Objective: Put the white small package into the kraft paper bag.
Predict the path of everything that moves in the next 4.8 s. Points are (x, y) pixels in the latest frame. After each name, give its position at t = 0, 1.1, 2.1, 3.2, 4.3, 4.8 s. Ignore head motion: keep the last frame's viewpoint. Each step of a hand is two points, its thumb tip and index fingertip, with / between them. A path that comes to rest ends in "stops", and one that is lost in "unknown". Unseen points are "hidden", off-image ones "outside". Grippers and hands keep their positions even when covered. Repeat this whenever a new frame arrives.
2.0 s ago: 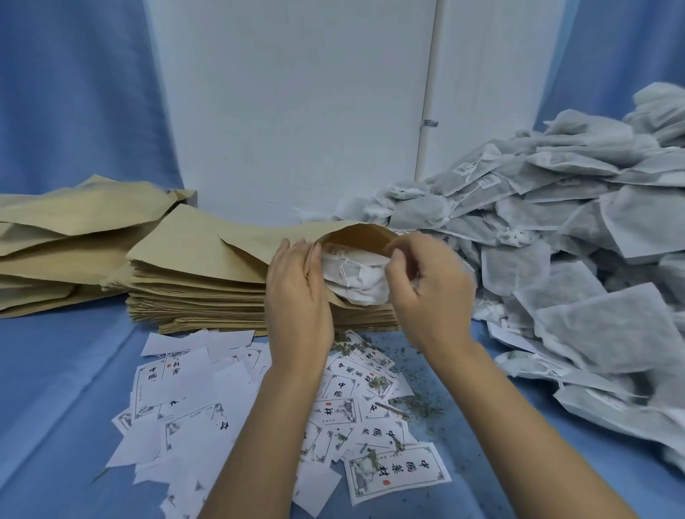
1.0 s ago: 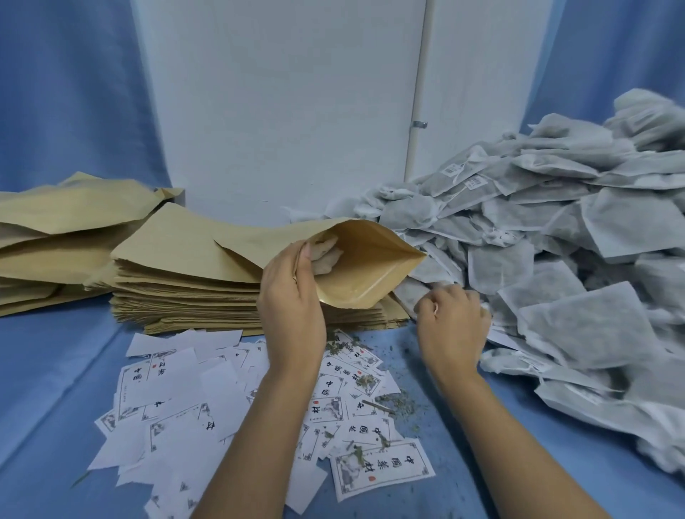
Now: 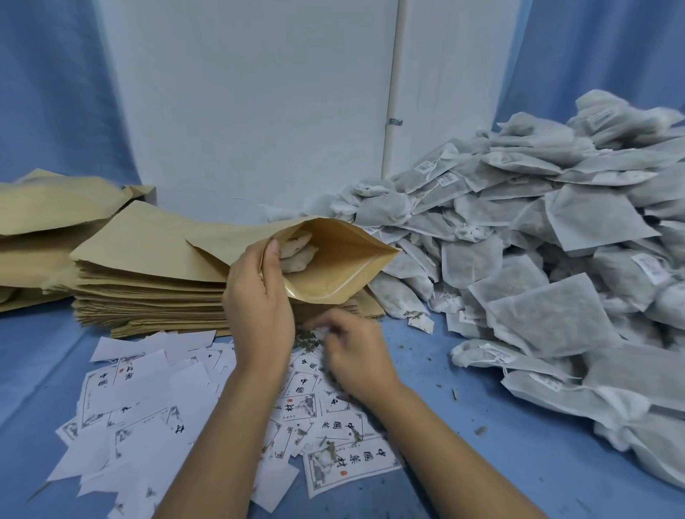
kraft paper bag: (298, 254) (296, 254) (282, 245) (287, 239) (299, 245) (300, 246)
white herb sachet: (398, 296) (385, 302) (338, 263) hidden (298, 263) (299, 265)
left hand: (269, 243)/(280, 239) (263, 242)/(275, 236) (277, 247)/(289, 243) (278, 242)/(294, 236) (271, 253)/(279, 236) (270, 253)/(280, 239)
right hand: (329, 333)/(304, 330) (391, 316)/(398, 292) (356, 269)/(351, 250) (290, 256)/(286, 275) (403, 307)/(405, 287) (402, 297)/(406, 286)

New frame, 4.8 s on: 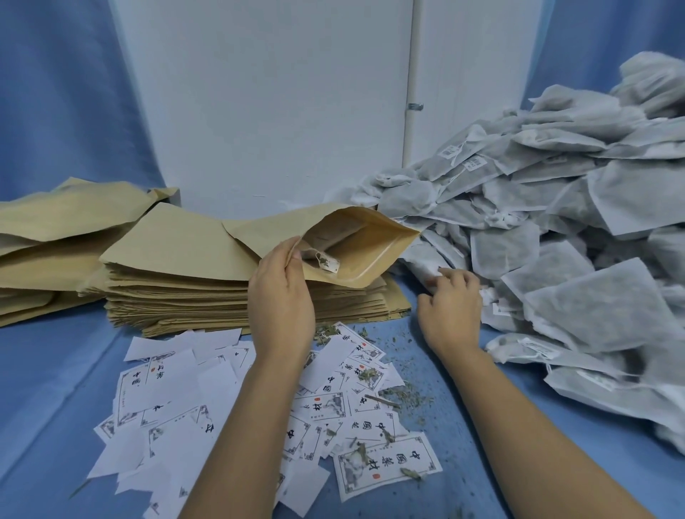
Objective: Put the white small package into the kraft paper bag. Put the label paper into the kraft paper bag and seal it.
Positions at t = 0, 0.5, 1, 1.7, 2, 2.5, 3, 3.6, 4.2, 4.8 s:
kraft paper bag: (321, 241) (321, 240) (319, 240) (316, 226) (314, 224) (289, 225) (310, 225) (315, 242) (307, 243) (333, 235)
white herb sachet: (424, 260) (424, 260) (416, 277) (360, 251) (333, 230) (291, 236) (298, 236) (308, 237) (293, 238) (324, 242)
white paper label: (325, 362) (325, 362) (325, 362) (325, 362) (325, 362) (325, 362) (325, 362) (324, 360) (331, 229) hidden
left hand: (291, 249)/(301, 234) (289, 251)/(303, 237) (285, 251)/(301, 239) (310, 243)/(317, 230) (312, 246)/(314, 230) (275, 243)/(289, 233) (285, 242)/(294, 227) (275, 244)/(272, 240) (278, 246)/(284, 241) (293, 253)/(301, 268)
right hand: (430, 290)/(433, 278) (421, 299)/(429, 283) (405, 294)/(428, 257) (398, 259)/(369, 231) (344, 235)/(348, 233) (311, 252)/(300, 249) (307, 236)/(306, 248) (323, 369)/(364, 356) (372, 213)/(360, 214) (341, 262)/(333, 263)

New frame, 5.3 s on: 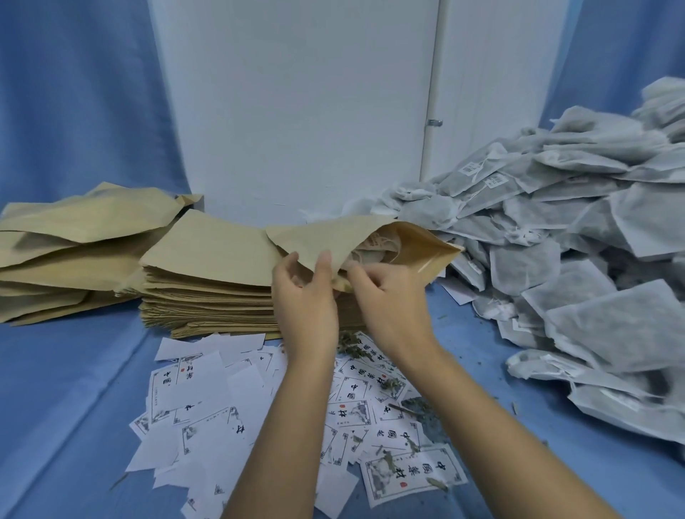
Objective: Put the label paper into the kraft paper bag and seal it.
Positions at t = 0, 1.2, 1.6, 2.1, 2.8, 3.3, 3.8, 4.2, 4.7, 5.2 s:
kraft paper bag: (353, 244) (340, 252) (340, 257) (340, 257) (342, 261) (341, 262) (329, 262) (315, 262) (289, 263) (277, 260)
left hand: (322, 246)/(313, 251) (324, 270)/(338, 286) (344, 291)/(344, 306) (337, 294)/(336, 302) (330, 296)/(321, 300) (330, 293)/(328, 302) (329, 291)/(335, 306) (323, 289)/(324, 302) (332, 294)/(330, 308) (329, 299)/(329, 311)
right hand: (350, 263)/(364, 304) (323, 269)/(329, 336) (345, 293)/(351, 313) (345, 290)/(354, 311) (366, 290)/(378, 304) (351, 296)/(360, 306) (341, 294)/(344, 310) (350, 294)/(357, 307) (345, 305)/(354, 314) (331, 303)/(334, 319)

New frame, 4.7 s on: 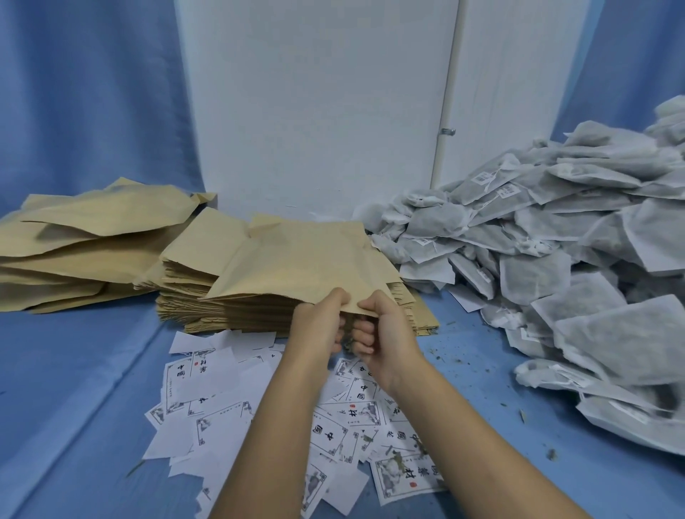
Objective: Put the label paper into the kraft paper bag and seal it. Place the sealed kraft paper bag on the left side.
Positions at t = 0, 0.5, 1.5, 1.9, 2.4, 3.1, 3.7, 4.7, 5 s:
kraft paper bag: (305, 263) (293, 260) (314, 265) (327, 266) (329, 266) (299, 263) (126, 153) (58, 195) (58, 195)
kraft paper bag: (205, 242) (205, 242) (205, 242) (205, 242) (205, 242) (205, 242) (205, 242) (205, 242) (248, 221)
left hand: (346, 296)/(343, 309) (342, 300)/(343, 312) (326, 284)/(327, 298) (316, 289)/(314, 302) (263, 274)/(278, 293) (294, 291)/(283, 282) (138, 192)/(132, 179) (157, 214)/(155, 194) (210, 244)/(217, 226)
right hand: (358, 307)/(367, 316) (344, 305)/(347, 320) (364, 289)/(358, 297) (389, 294)/(390, 311) (390, 295)/(390, 310) (365, 303)/(361, 307) (203, 205)/(211, 197) (231, 226)/(224, 220) (252, 316)/(274, 281)

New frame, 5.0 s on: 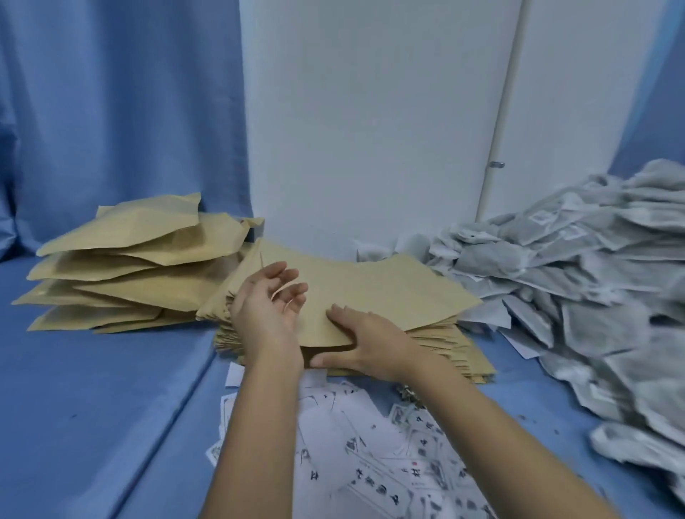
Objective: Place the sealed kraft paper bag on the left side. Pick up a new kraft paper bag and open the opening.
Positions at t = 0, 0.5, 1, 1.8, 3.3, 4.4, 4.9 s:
kraft paper bag: (359, 294) (340, 305) (386, 316) (401, 317) (410, 257) (431, 280) (412, 319)
left hand: (276, 283)/(285, 267) (284, 291)/(288, 288) (379, 346)/(387, 308) (376, 334)/(391, 326) (341, 312)/(354, 296) (362, 344)/(368, 313) (348, 340)/(352, 317)
right hand: (310, 356)/(328, 317) (363, 348)/(328, 324) (384, 352)/(392, 343) (377, 347)/(381, 327) (397, 334)/(365, 299) (432, 349)/(399, 290) (407, 344)/(370, 302)

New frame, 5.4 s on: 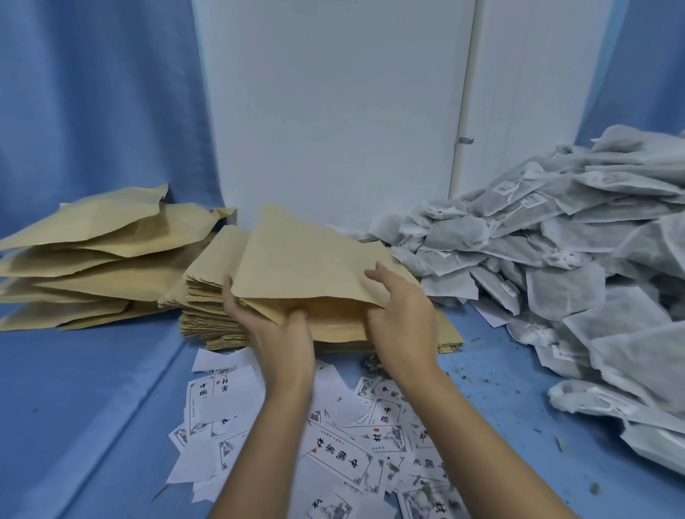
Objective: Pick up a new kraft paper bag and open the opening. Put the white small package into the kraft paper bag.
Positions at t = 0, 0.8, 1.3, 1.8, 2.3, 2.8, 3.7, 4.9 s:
kraft paper bag: (321, 273) (334, 272) (367, 209) (378, 209) (382, 234) (383, 253) (386, 253) (375, 259)
white herb sachet: hidden hidden hidden (422, 264) (438, 281) (468, 300) (468, 283) (383, 266)
white herb sachet with tag: hidden hidden hidden hidden (456, 296) (486, 385) stops
left hand: (297, 315)/(240, 271) (303, 279)/(302, 256) (311, 205)/(311, 201) (321, 211)/(329, 206) (304, 234)/(314, 225) (304, 255)/(310, 243) (303, 253)/(308, 236) (345, 256)/(349, 247)
right hand: (380, 314)/(367, 267) (427, 253)/(402, 251) (423, 283)/(411, 235) (431, 292)/(437, 278) (436, 313)/(445, 299) (478, 289)/(484, 276) (472, 301)/(472, 273) (392, 291)/(388, 244)

